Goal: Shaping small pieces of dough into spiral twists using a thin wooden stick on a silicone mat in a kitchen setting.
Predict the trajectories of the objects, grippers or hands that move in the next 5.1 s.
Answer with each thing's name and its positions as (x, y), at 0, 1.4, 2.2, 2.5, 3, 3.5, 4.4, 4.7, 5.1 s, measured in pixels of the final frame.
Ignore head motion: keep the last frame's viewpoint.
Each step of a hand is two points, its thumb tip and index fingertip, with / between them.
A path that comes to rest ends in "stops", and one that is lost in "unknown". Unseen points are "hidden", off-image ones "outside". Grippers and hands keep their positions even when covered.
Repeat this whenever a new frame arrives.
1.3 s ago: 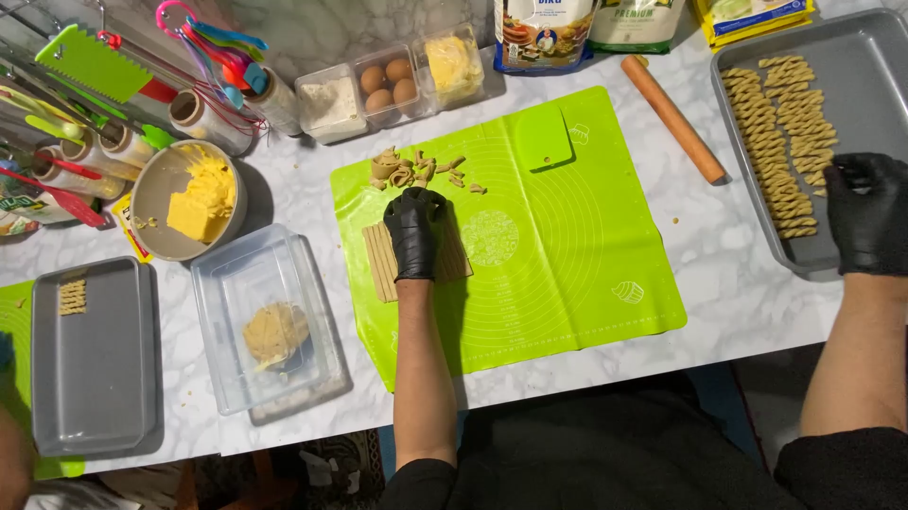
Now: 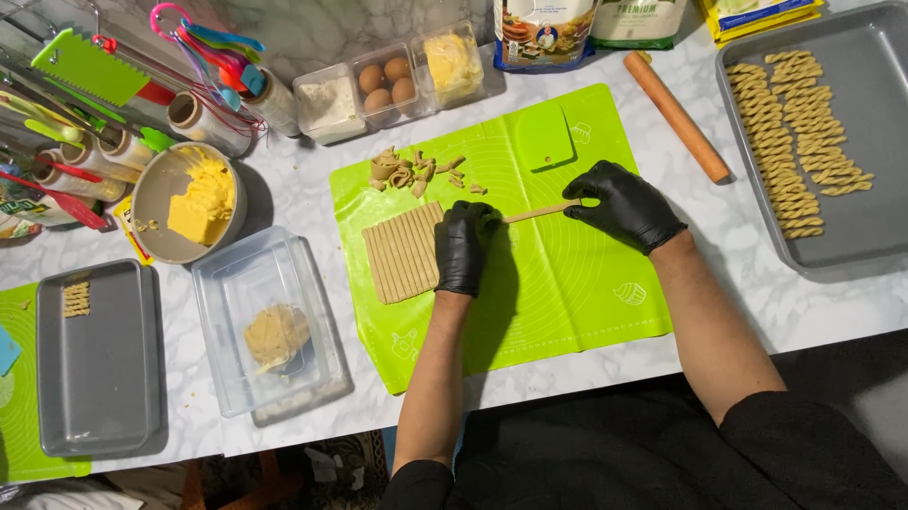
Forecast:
thin strip of dough: (536, 213) (542, 211) (542, 212) (539, 218) (536, 216) (531, 215) (533, 219) (533, 231) (534, 216)
left hand: (499, 217)/(490, 209) (517, 222)/(507, 210) (529, 223)/(519, 193) (550, 248)/(521, 204) (546, 244)/(516, 203) (539, 243)/(514, 201) (539, 248)/(515, 209) (542, 279)/(512, 236) (546, 248)/(520, 201)
right hand: (570, 210)/(567, 194) (555, 218)/(554, 199) (544, 215)/(539, 187) (543, 238)/(536, 198) (540, 239)/(539, 190) (536, 235)/(527, 194) (536, 243)/(524, 203) (551, 266)/(539, 227) (544, 244)/(539, 199)

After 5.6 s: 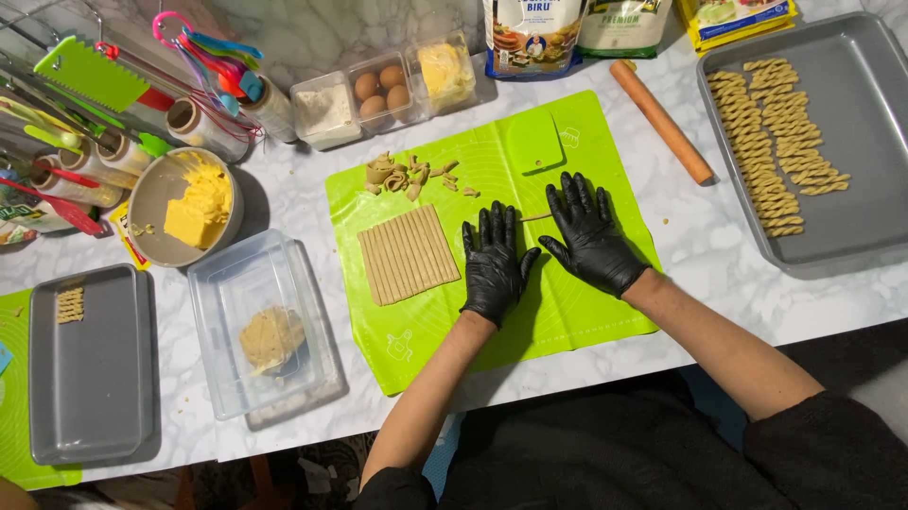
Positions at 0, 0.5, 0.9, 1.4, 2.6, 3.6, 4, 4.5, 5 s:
thin strip of dough: (533, 218) (531, 214) (523, 220) (531, 212) (532, 226) (518, 209) (506, 211) (513, 209) (515, 204)
left hand: (541, 249)/(512, 210) (526, 251)/(496, 211) (492, 238)/(484, 206) (485, 242)/(489, 226) (489, 234)/(484, 230) (523, 214)/(520, 199) (496, 200)/(498, 193) (509, 212)/(501, 201) (508, 213)/(509, 195)
right hand: (542, 237)/(544, 190) (548, 235)/(555, 186) (559, 256)/(552, 228) (570, 213)/(555, 189) (580, 234)/(575, 216) (521, 208)/(522, 180) (495, 247)/(494, 199) (527, 204)/(519, 197) (523, 206)/(516, 191)

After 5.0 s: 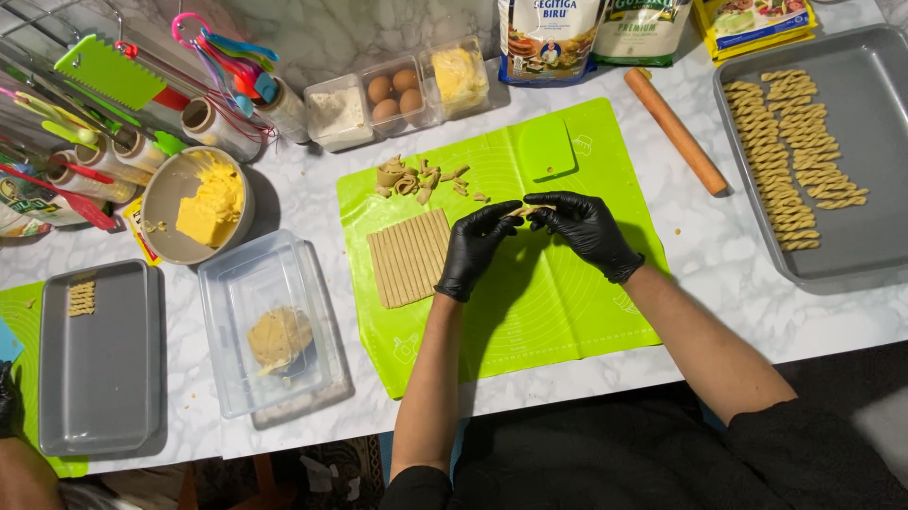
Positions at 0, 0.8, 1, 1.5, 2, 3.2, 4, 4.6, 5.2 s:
green plastic dough scraper: (546, 149) (546, 149) (546, 149) (546, 149) (546, 149) (520, 195) (551, 156) stops
thin strip of dough: (526, 210) (524, 213) (533, 215) (537, 222) (543, 216) (526, 223) (541, 214) (541, 220) (549, 213)
left hand: (520, 218)/(521, 200) (520, 224)/(518, 207) (522, 225)/(517, 212) (523, 225)/(522, 218) (523, 226)/(521, 223) (522, 227)/(515, 227) (524, 218)/(523, 213) (527, 221)/(523, 220) (530, 224)/(527, 214)
right hand: (535, 211)/(528, 196) (534, 209)/(532, 201) (544, 209)/(545, 198) (553, 207)/(549, 202) (563, 167)/(582, 143) (526, 208)/(528, 185) (555, 213)/(552, 194) (557, 222)/(556, 214) (563, 213)/(559, 201)

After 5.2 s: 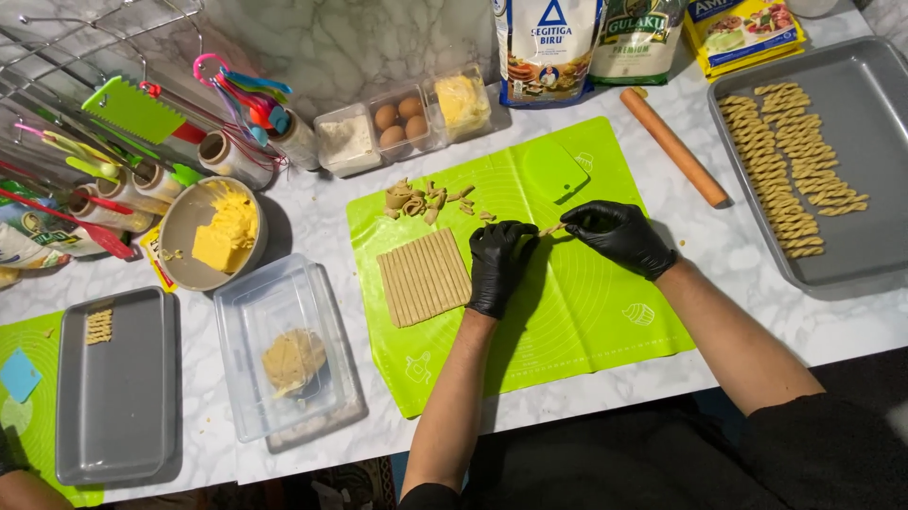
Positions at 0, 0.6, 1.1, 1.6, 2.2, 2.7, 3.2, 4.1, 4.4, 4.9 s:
thin strip of dough: (556, 229) (807, 207) (842, 227) (849, 220) stops
thin strip of dough: (460, 264) (460, 264) (460, 264) (460, 264) (491, 275) (547, 253) (541, 253) (535, 237) stops
left hand: (537, 239)/(534, 230) (447, 236)/(439, 234) (447, 240)/(449, 228) (442, 236)/(449, 229) (503, 242)/(506, 229) (495, 237)/(492, 232) (537, 261)/(537, 244) (535, 244)/(528, 241) (529, 246)/(524, 237) (503, 246)/(496, 247)
right hand: (569, 228)/(565, 217) (806, 202)/(810, 186) (862, 224)/(866, 211) (882, 200)/(885, 192) (564, 280)/(557, 248) (542, 254)/(534, 233) (529, 259)/(522, 234) (542, 238)/(541, 233) (548, 239)/(547, 225) (571, 227)/(573, 221)

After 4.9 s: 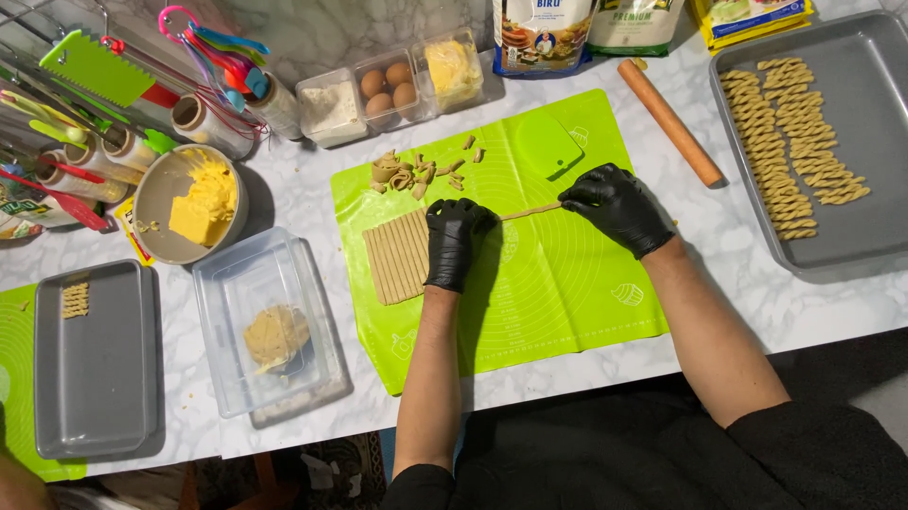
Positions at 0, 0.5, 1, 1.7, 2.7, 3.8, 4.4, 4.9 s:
left hand: (493, 220)/(486, 221) (536, 235)/(509, 198) (535, 237)/(509, 196) (535, 242)/(521, 205) (527, 244)/(502, 207) (537, 248)/(515, 211) (531, 247)/(503, 209) (519, 248)/(489, 212)
right hand: (563, 200)/(565, 194) (533, 230)/(529, 191) (533, 233)/(527, 190) (531, 239)/(523, 199) (531, 243)/(527, 198) (535, 257)/(515, 208) (532, 247)/(526, 198) (544, 238)/(540, 192)

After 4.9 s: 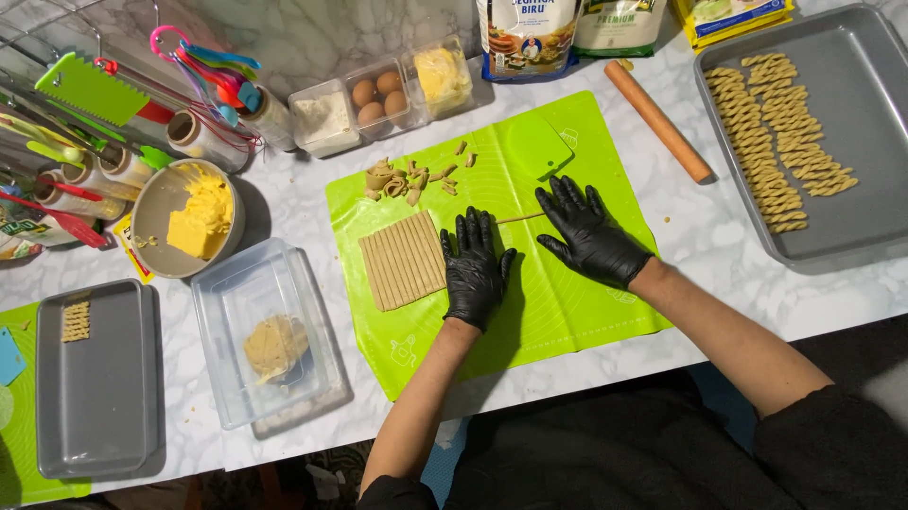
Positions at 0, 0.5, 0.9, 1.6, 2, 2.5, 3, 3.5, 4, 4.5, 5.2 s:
thin strip of dough: (519, 220) (517, 227) (524, 214) (526, 220) (523, 225) (511, 188) (515, 214) (511, 217) (502, 214) (506, 212) (512, 209)
left hand: (515, 250)/(485, 216) (474, 230)/(472, 208) (475, 250)/(481, 231) (481, 242)/(483, 234) (477, 228)/(467, 230) (482, 193)/(477, 180) (513, 215)/(514, 204) (512, 217)/(506, 203) (484, 209)/(483, 200) (486, 208)/(485, 203) (494, 215)/(494, 198)
right hand: (539, 239)/(534, 194) (571, 240)/(562, 232) (572, 219)/(554, 191) (573, 223)/(562, 211) (575, 231)/(568, 220) (549, 182)/(545, 173) (516, 225)/(511, 193) (513, 229)/(499, 205) (513, 217)/(510, 202) (521, 213)/(517, 200) (524, 214)/(519, 197)

